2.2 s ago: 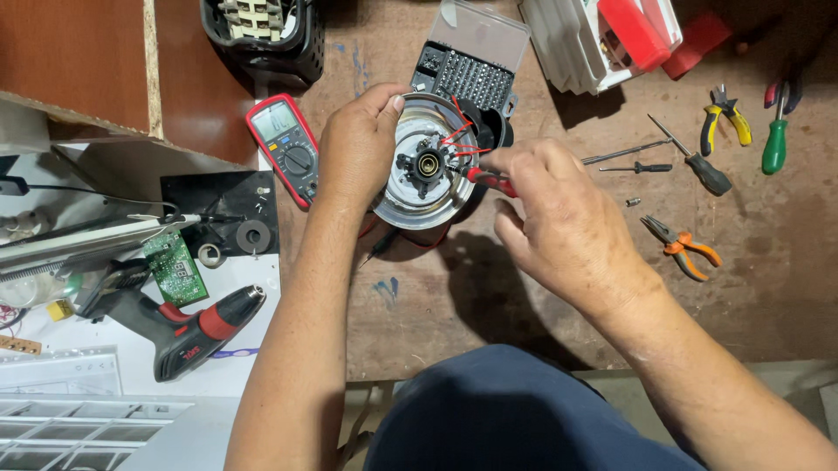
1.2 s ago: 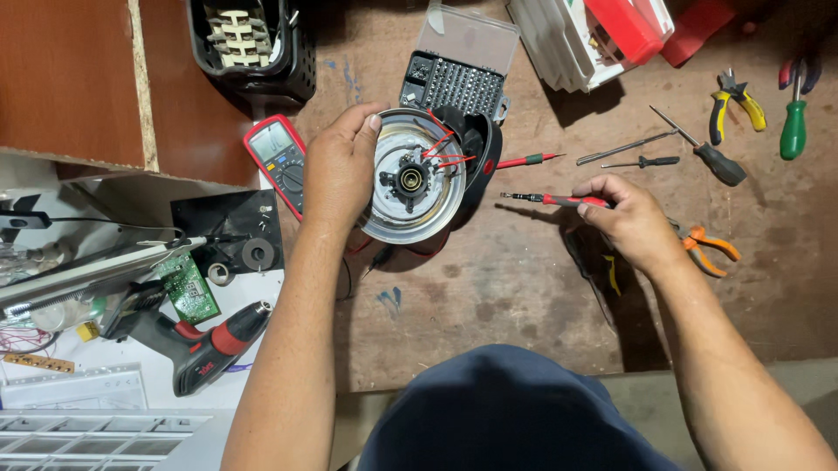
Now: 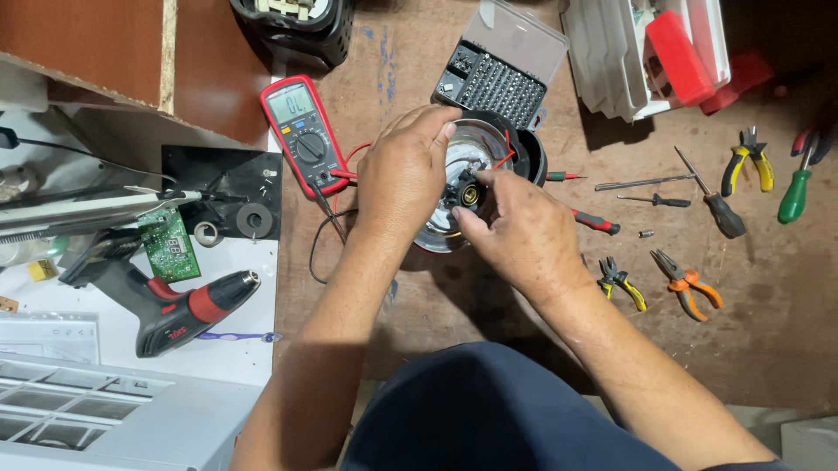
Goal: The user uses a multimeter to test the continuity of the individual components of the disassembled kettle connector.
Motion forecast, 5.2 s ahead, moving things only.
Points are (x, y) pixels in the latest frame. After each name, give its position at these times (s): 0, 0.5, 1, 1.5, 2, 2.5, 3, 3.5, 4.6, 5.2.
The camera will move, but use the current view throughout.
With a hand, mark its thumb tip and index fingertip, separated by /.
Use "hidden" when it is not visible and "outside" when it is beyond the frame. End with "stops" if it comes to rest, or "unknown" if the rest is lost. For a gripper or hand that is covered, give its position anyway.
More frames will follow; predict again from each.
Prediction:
stainless steel kettle: (452, 177) (458, 176) (458, 179) (446, 181) (457, 194) (411, 166) (397, 163) (411, 162) (420, 179) (420, 179)
black plastic kettle base cover: (529, 157) (529, 159) (531, 162) (536, 170) (543, 180) (519, 195) (510, 194) stops
round black kettle connector: (467, 194) (475, 199) (480, 210) (548, 253) (540, 246) (546, 247) (546, 247) (538, 247) (579, 321) (591, 322)
left hand: (454, 131)/(465, 121) (460, 138)/(470, 127) (454, 133)/(464, 124) (448, 129)/(459, 118) (466, 152)/(475, 134) (482, 186)/(496, 139) (470, 174)/(484, 137) (476, 221)/(478, 186) (574, 350)/(579, 309) (590, 346)/(596, 304)
right hand: (460, 222)/(482, 184) (468, 227)/(487, 191) (475, 238)/(492, 200) (549, 276)/(563, 248) (539, 261)/(547, 241) (495, 251)/(485, 242) (514, 277)/(507, 262) (530, 267)/(549, 243) (584, 318)/(555, 314) (601, 317)/(577, 311)

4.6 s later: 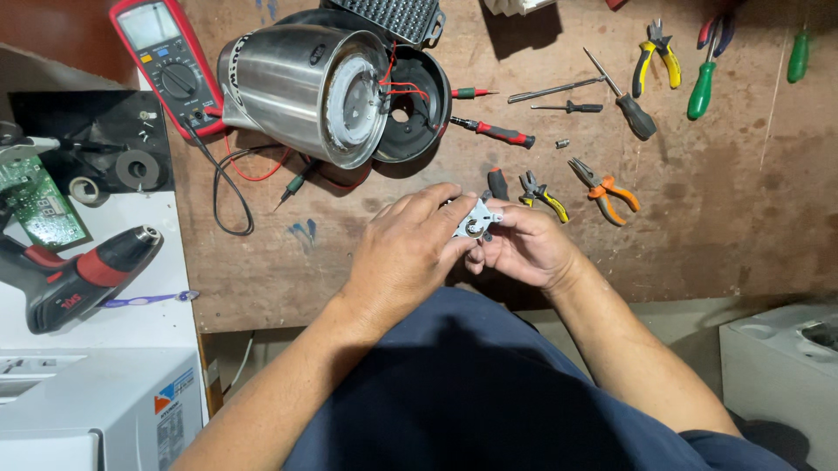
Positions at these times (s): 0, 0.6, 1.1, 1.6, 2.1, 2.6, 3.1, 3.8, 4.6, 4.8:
round black kettle connector: (478, 221) (486, 218) (496, 214) (496, 218) (495, 218) (493, 220) (494, 222) (494, 223) (490, 219) (487, 218)
left hand: (474, 250)/(472, 205) (487, 242)/(485, 196) (491, 246)/(489, 195) (497, 249)/(486, 203) (498, 243)/(481, 198) (498, 254)/(481, 200) (495, 257)/(483, 200) (494, 267)/(481, 198) (491, 260)/(483, 197) (487, 260)/(479, 199)
right hand: (492, 223)/(464, 223) (503, 216)/(482, 216) (505, 218)/(486, 217) (512, 206)/(492, 232) (513, 207)/(498, 244) (510, 208)/(497, 246) (504, 214)/(498, 250) (505, 216)/(498, 252) (508, 221)/(489, 238) (506, 231)/(486, 232)

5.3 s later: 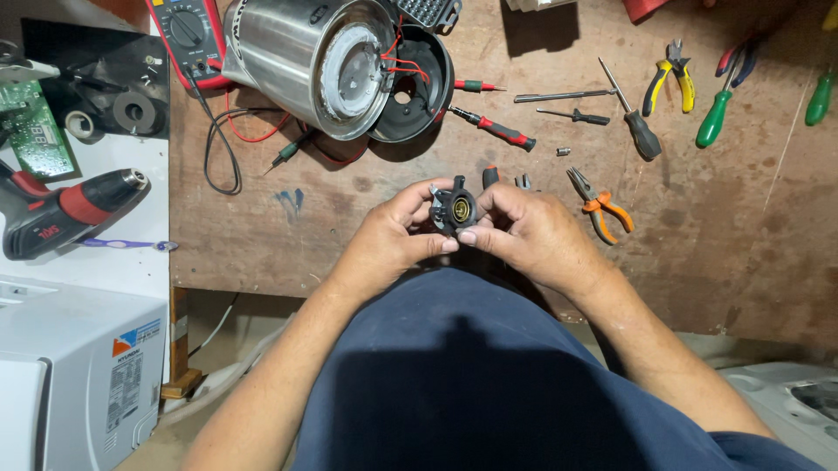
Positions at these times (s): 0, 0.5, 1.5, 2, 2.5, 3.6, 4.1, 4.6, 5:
left hand: (459, 255)/(457, 189) (455, 249)/(452, 187) (451, 237)/(439, 179) (465, 241)/(447, 189) (477, 256)/(457, 180) (468, 256)/(455, 195) (465, 254)/(451, 188) (460, 252)/(452, 194) (459, 247)/(453, 199)
right hand: (465, 245)/(478, 228) (466, 244)/(476, 205) (472, 224)/(480, 176) (482, 208)/(476, 176) (478, 204)/(462, 178) (471, 216)/(446, 192) (468, 222)/(443, 203) (468, 228)/(448, 191) (465, 229)/(444, 192)

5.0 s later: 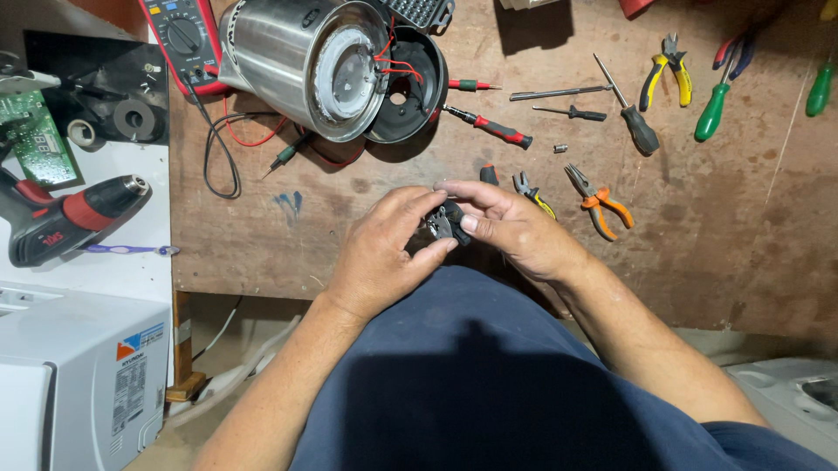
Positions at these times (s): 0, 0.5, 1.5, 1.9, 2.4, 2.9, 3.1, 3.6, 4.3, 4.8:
stainless steel kettle: (302, 63) (302, 63) (302, 63) (302, 63) (302, 63) (292, 27) (286, 29) (274, 24) stops
black plastic kettle base cover: (409, 88) (409, 88) (409, 88) (409, 88) (409, 88) (407, 66) (408, 56) stops
round black kettle connector: (446, 221) (446, 214) (420, 221) stops
red digital multimeter: (183, 39) (183, 39) (183, 39) (183, 39) (183, 39) (183, 39) (183, 39) (177, 10) (211, 89) (206, 116)
red multimeter probe: (469, 85) (469, 85) (469, 85) (469, 85) (469, 85) (469, 85) (469, 85) (469, 85) (469, 85) (435, 130)
black multimeter probe: (287, 154) (287, 154) (287, 154) (287, 154) (287, 154) (287, 154) (287, 154) (287, 154) (287, 154) (305, 143)
left hand: (455, 247)/(448, 199) (444, 249)/(438, 216) (324, 340)/(325, 325) (314, 346)/(318, 328) (255, 175)/(256, 154) (239, 21)/(264, 62) (236, 7)/(269, 49) (184, 52)/(151, 26) (238, 120)/(170, 69) (329, 144)/(316, 146)
right hand: (462, 228)/(440, 192) (454, 239)/(446, 189) (460, 244)/(459, 212) (422, 267)/(422, 228) (399, 175)/(410, 152) (410, 115)/(418, 97) (408, 101)/(415, 85) (437, 152)/(448, 142) (377, 150)/(380, 138) (452, 93)/(448, 63)

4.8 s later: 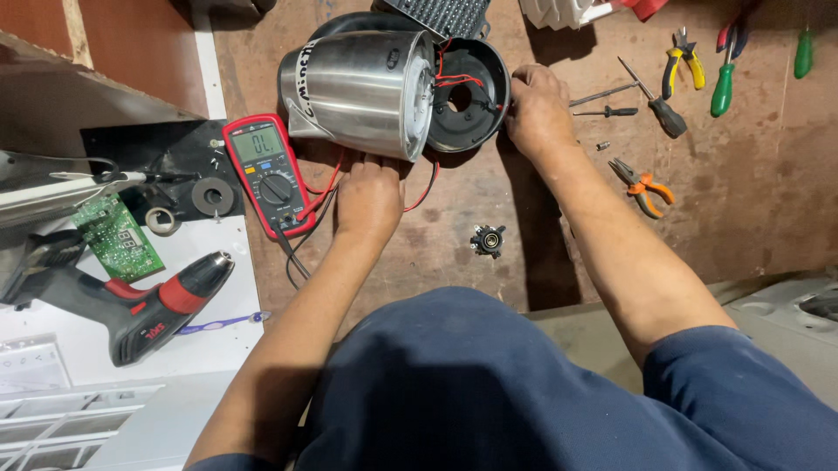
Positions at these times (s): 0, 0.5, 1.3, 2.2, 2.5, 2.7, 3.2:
red multimeter probe: (491, 141) (467, 199) (446, 265) stops
black multimeter probe: (376, 188) (394, 176) (411, 249) hidden hidden hidden (396, 275)
black office chair: hidden hidden (540, 305) outside outside outside outside
left hand: (399, 187)/(387, 191) (398, 194)/(389, 188) (413, 272)/(414, 243) (517, 377)/(515, 359) (508, 379)/(497, 367) (525, 381)/(511, 367) (465, 401)/(457, 388)
right hand: (505, 120)/(499, 94) (488, 197)/(490, 195) (542, 316)/(535, 303) outside outside outside outside

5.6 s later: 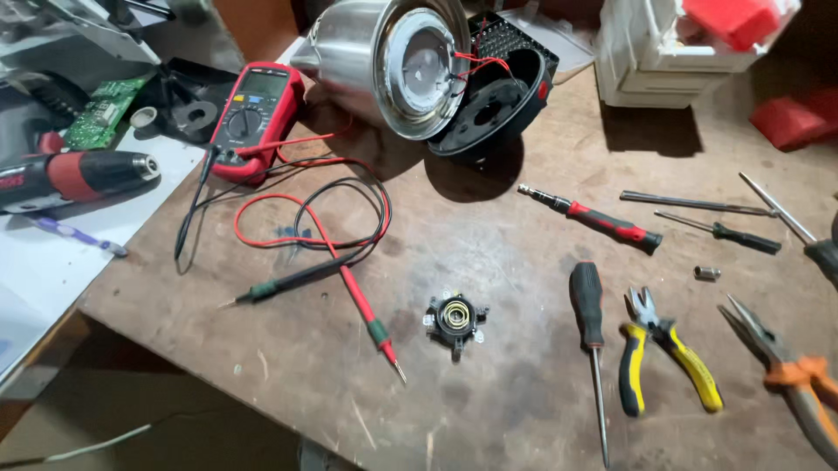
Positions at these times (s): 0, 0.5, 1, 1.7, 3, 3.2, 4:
round black kettle connector: (454, 321) (454, 321) (454, 321) (454, 321) (454, 321) (454, 321) (443, 262)
red multimeter probe: (371, 321) (371, 321) (382, 245) (412, 219) (582, 166) (511, 197) (433, 239)
black multimeter probe: (291, 280) (291, 280) (291, 280) (291, 280) (182, 348) (269, 321) (198, 286)
black and orange screwdriver: (591, 334) (591, 334) (617, 216) (604, 232) stops
small yellow and black pliers: (659, 347) (659, 347) (671, 223) hidden hidden (654, 278) (654, 278)
orange long-nose pliers: (792, 375) (792, 375) (793, 349) hidden hidden (692, 337) (692, 337)

